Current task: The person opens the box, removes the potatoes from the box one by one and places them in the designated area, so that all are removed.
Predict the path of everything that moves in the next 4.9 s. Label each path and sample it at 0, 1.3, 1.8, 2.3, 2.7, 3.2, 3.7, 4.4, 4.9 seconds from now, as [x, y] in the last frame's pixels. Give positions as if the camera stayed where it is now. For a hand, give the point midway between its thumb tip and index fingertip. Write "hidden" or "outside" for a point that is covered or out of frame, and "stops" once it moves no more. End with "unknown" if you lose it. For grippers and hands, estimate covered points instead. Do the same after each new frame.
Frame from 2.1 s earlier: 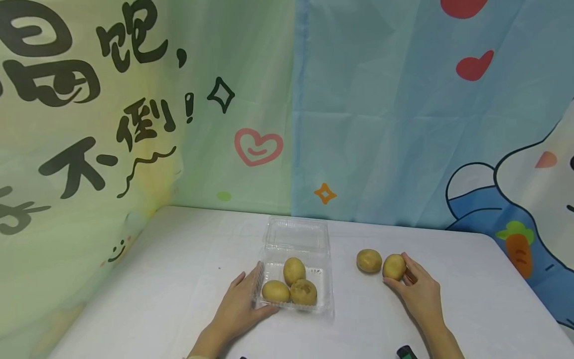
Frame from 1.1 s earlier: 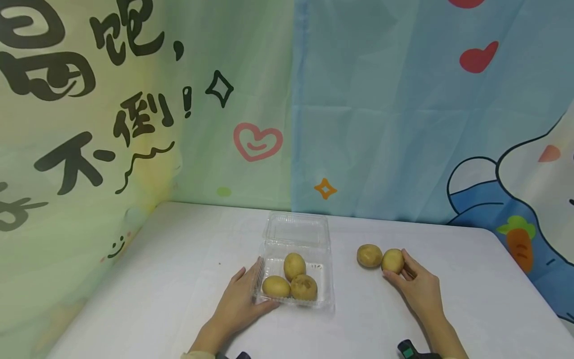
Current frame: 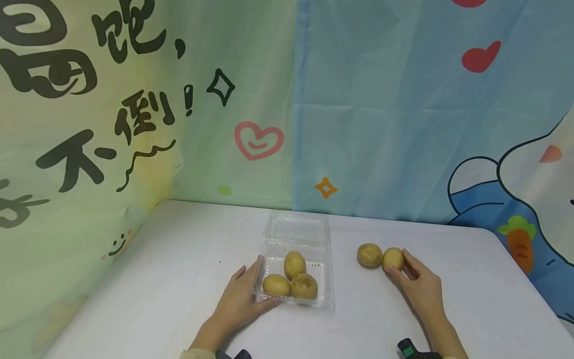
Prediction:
right hand: [400, 254] [407, 246] [388, 242] [340, 248] [300, 261] [285, 271] [278, 273] stops

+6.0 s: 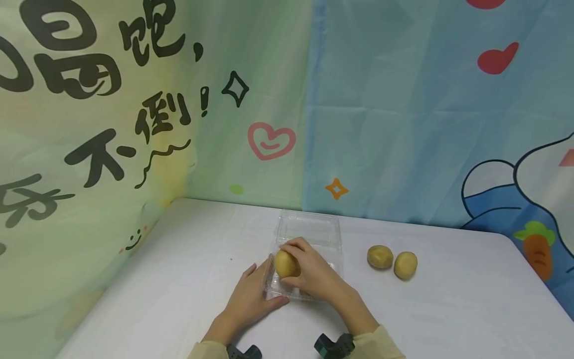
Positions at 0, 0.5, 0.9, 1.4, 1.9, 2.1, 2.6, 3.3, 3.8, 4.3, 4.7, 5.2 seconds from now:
smooth yellow potato: [286, 264] [299, 262] [308, 259] [327, 256] [350, 263] [360, 266] [378, 262] [394, 260] [412, 259] [430, 262] [433, 266] [432, 270]
right hand: [288, 261] [300, 259] [310, 257] [330, 254] [353, 260] [363, 263] [382, 259] [397, 257] [415, 253] [432, 256] [435, 260] [434, 264]

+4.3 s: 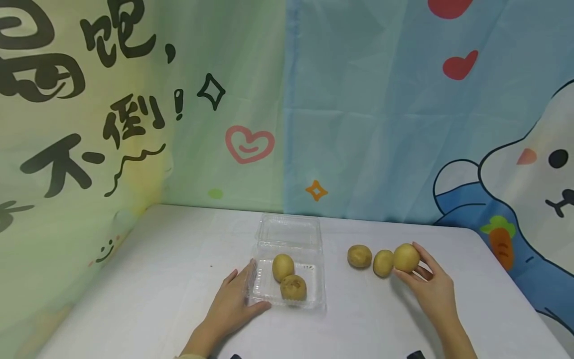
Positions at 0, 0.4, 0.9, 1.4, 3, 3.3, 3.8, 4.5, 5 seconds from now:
right hand: [407, 253] [410, 257] [410, 260] [409, 263] stops

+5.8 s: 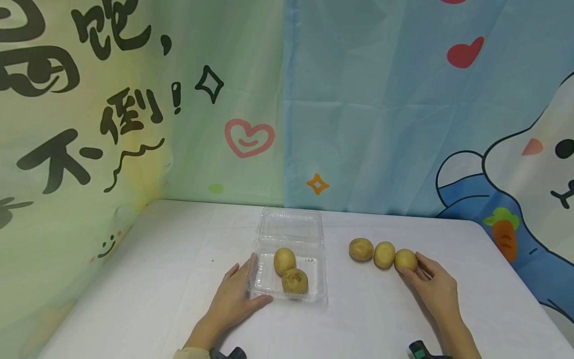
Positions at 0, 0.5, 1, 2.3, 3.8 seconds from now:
right hand: [412, 257] [417, 253] [416, 245] [326, 253] [295, 280]

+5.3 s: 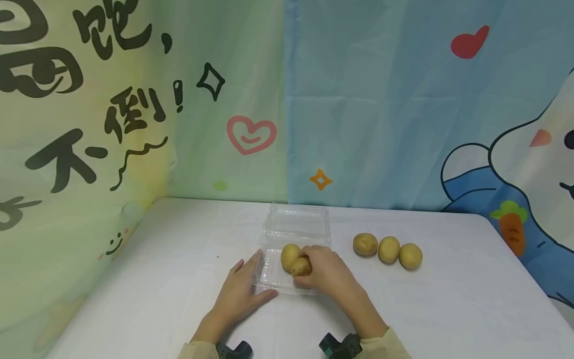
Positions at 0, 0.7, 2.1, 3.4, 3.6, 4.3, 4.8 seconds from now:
round brown blemished potato: [302, 267] [311, 261] [310, 250] [342, 261] [348, 263] [374, 269] [374, 271]
right hand: [304, 268] [308, 257] [308, 248] [344, 259] [350, 260] [376, 265] [378, 268]

